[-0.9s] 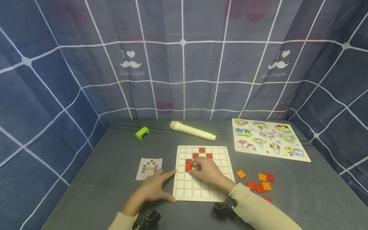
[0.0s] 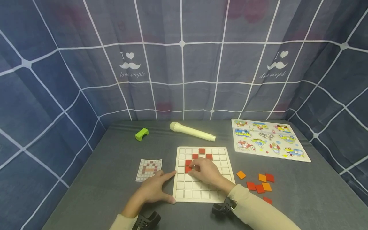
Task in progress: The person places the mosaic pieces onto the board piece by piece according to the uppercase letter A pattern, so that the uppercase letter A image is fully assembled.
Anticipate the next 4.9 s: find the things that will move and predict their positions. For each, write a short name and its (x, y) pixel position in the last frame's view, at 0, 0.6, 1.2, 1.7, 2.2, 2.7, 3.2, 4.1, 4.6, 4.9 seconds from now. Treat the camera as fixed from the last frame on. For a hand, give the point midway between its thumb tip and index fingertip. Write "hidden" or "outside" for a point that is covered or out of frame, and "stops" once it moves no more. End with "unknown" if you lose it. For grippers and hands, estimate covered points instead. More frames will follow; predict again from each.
red square mosaic tile: (270, 178) (270, 178) (270, 178) (269, 178) (271, 177) (260, 173) (241, 171) (195, 179) (189, 178) (189, 178)
right hand: (188, 172) (205, 172) (276, 176) (272, 182) (272, 181) (262, 176) (242, 174) (196, 182) (190, 182) (190, 181)

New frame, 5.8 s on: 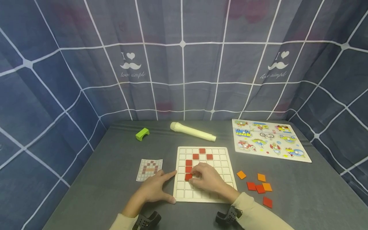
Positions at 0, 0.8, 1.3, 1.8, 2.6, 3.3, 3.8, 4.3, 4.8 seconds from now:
red square mosaic tile: (260, 189) (260, 189) (260, 189) (260, 189) (260, 189) (260, 189) (260, 189) (261, 187) (252, 178)
right hand: (190, 180) (189, 179) (189, 180) (189, 180) (231, 175) (259, 188) (259, 192) (260, 191) (252, 183)

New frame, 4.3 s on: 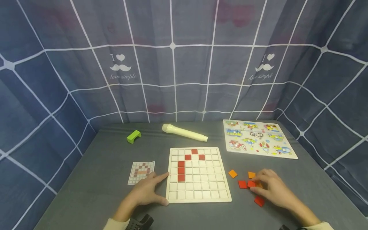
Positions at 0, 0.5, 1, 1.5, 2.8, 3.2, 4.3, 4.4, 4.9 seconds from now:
red square mosaic tile: (251, 184) (243, 176) (227, 168) (215, 166) (210, 163) stops
right hand: (251, 188) (243, 180) (227, 173) (215, 169) (210, 165) (210, 165) (209, 164) (209, 164) (221, 159)

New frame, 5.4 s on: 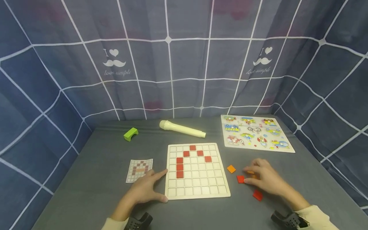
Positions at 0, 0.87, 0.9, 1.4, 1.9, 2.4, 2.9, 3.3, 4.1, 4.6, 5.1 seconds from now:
red square mosaic tile: (241, 180) (243, 179) (243, 178) (236, 172) (229, 169) (224, 168) (216, 170) (212, 170) stops
right hand: (244, 178) (244, 183) (244, 183) (238, 176) (231, 173) (225, 172) (217, 174) (213, 173) (212, 171) stops

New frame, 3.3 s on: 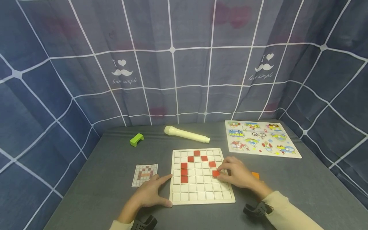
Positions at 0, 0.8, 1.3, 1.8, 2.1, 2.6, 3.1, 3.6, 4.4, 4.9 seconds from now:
red square mosaic tile: (263, 202) (263, 202) (263, 202) (263, 202) (263, 202) (263, 202) (263, 202) (263, 202) (258, 203) (240, 187)
right hand: (217, 177) (216, 175) (215, 175) (215, 174) (215, 174) (215, 173) (216, 173) (251, 187) (259, 208) (241, 192)

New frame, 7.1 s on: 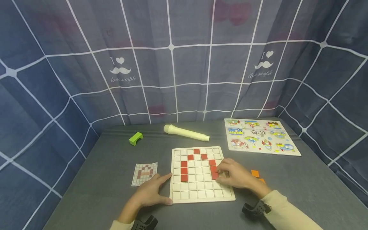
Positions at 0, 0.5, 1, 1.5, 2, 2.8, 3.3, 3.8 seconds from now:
right hand: (216, 179) (215, 179) (215, 179) (215, 179) (215, 180) (215, 180) (233, 166) (255, 172)

